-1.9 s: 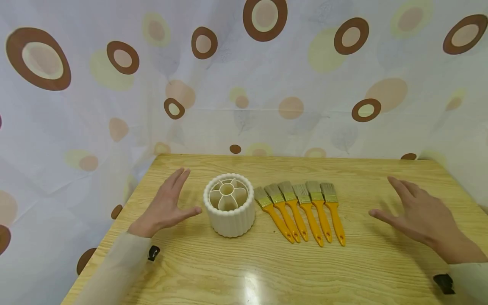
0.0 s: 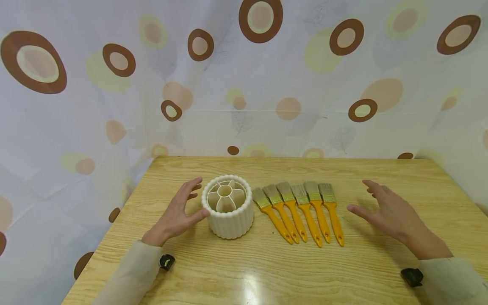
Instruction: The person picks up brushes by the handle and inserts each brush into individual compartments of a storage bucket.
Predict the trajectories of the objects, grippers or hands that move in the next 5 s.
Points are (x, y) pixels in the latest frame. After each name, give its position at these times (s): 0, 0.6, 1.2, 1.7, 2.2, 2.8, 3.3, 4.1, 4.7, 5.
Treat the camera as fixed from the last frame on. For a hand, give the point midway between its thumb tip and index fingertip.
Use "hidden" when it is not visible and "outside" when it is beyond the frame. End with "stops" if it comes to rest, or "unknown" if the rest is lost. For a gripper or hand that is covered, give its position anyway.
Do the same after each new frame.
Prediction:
paintbrush with orange handle: (332, 210) (332, 210) (332, 210) (332, 210) (332, 210) (331, 210) (331, 209) (337, 207) (341, 207) (344, 206)
right hand: (359, 192) (353, 192) (343, 192) (337, 195) (334, 197) (330, 200) (329, 202) (335, 202) (340, 202) (343, 202)

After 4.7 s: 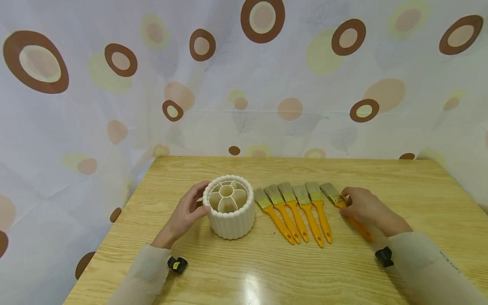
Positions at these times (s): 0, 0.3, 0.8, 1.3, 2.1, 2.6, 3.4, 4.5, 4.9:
paintbrush with orange handle: (343, 208) (346, 207) (347, 207) (347, 207) (347, 207) (348, 205) (347, 194) (338, 193) (335, 191)
right hand: (342, 203) (344, 203) (340, 200) (338, 200) (339, 200) (340, 196) (340, 187) (332, 183) (328, 182)

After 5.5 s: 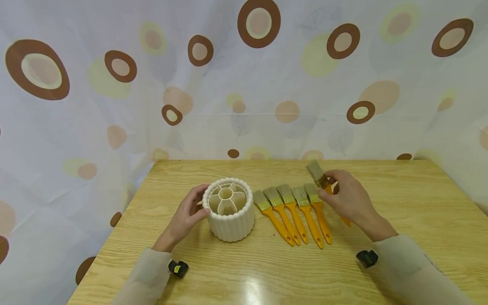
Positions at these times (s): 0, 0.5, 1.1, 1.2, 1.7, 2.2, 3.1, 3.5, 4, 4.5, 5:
paintbrush with orange handle: (329, 191) (323, 189) (312, 187) (310, 186) (301, 185) (292, 184) (270, 183) (259, 183) (246, 184) (238, 181) (230, 177)
right hand: (323, 182) (318, 181) (308, 178) (306, 178) (297, 178) (288, 176) (268, 175) (257, 175) (244, 176) (237, 172) (231, 168)

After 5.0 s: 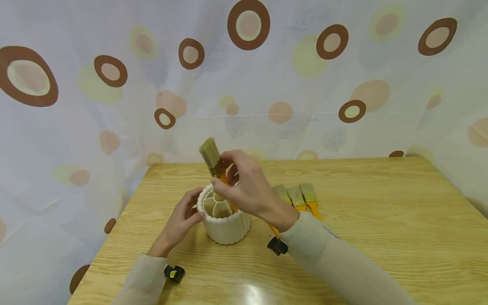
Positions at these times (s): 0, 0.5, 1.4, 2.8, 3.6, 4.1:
paintbrush with orange handle: (223, 179) (219, 178) (217, 189) (220, 201) (221, 206) (220, 210)
right hand: (224, 170) (220, 170) (219, 179) (219, 192) (222, 199) (221, 201)

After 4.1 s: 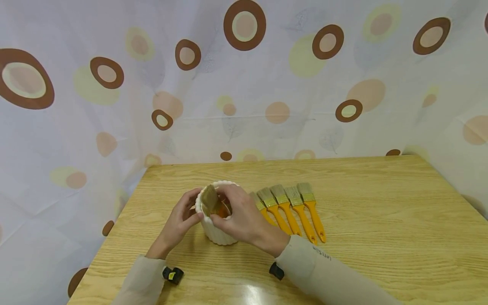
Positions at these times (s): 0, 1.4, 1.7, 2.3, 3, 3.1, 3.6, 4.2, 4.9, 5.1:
right hand: (219, 202) (250, 189) (257, 187) (271, 184) (282, 185) (283, 184) (291, 184) (299, 184) (304, 186) (306, 186)

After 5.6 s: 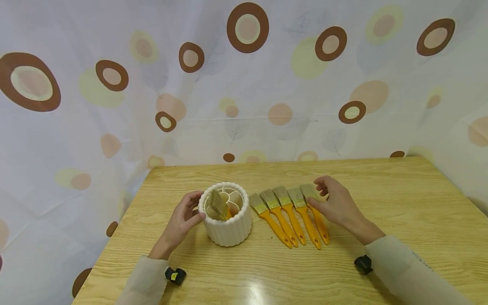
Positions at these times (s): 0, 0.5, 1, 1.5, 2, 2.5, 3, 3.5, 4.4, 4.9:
right hand: (313, 190) (314, 193) (313, 196) (312, 197) (312, 201) (315, 204) (319, 205) (322, 205) (324, 203) (321, 201)

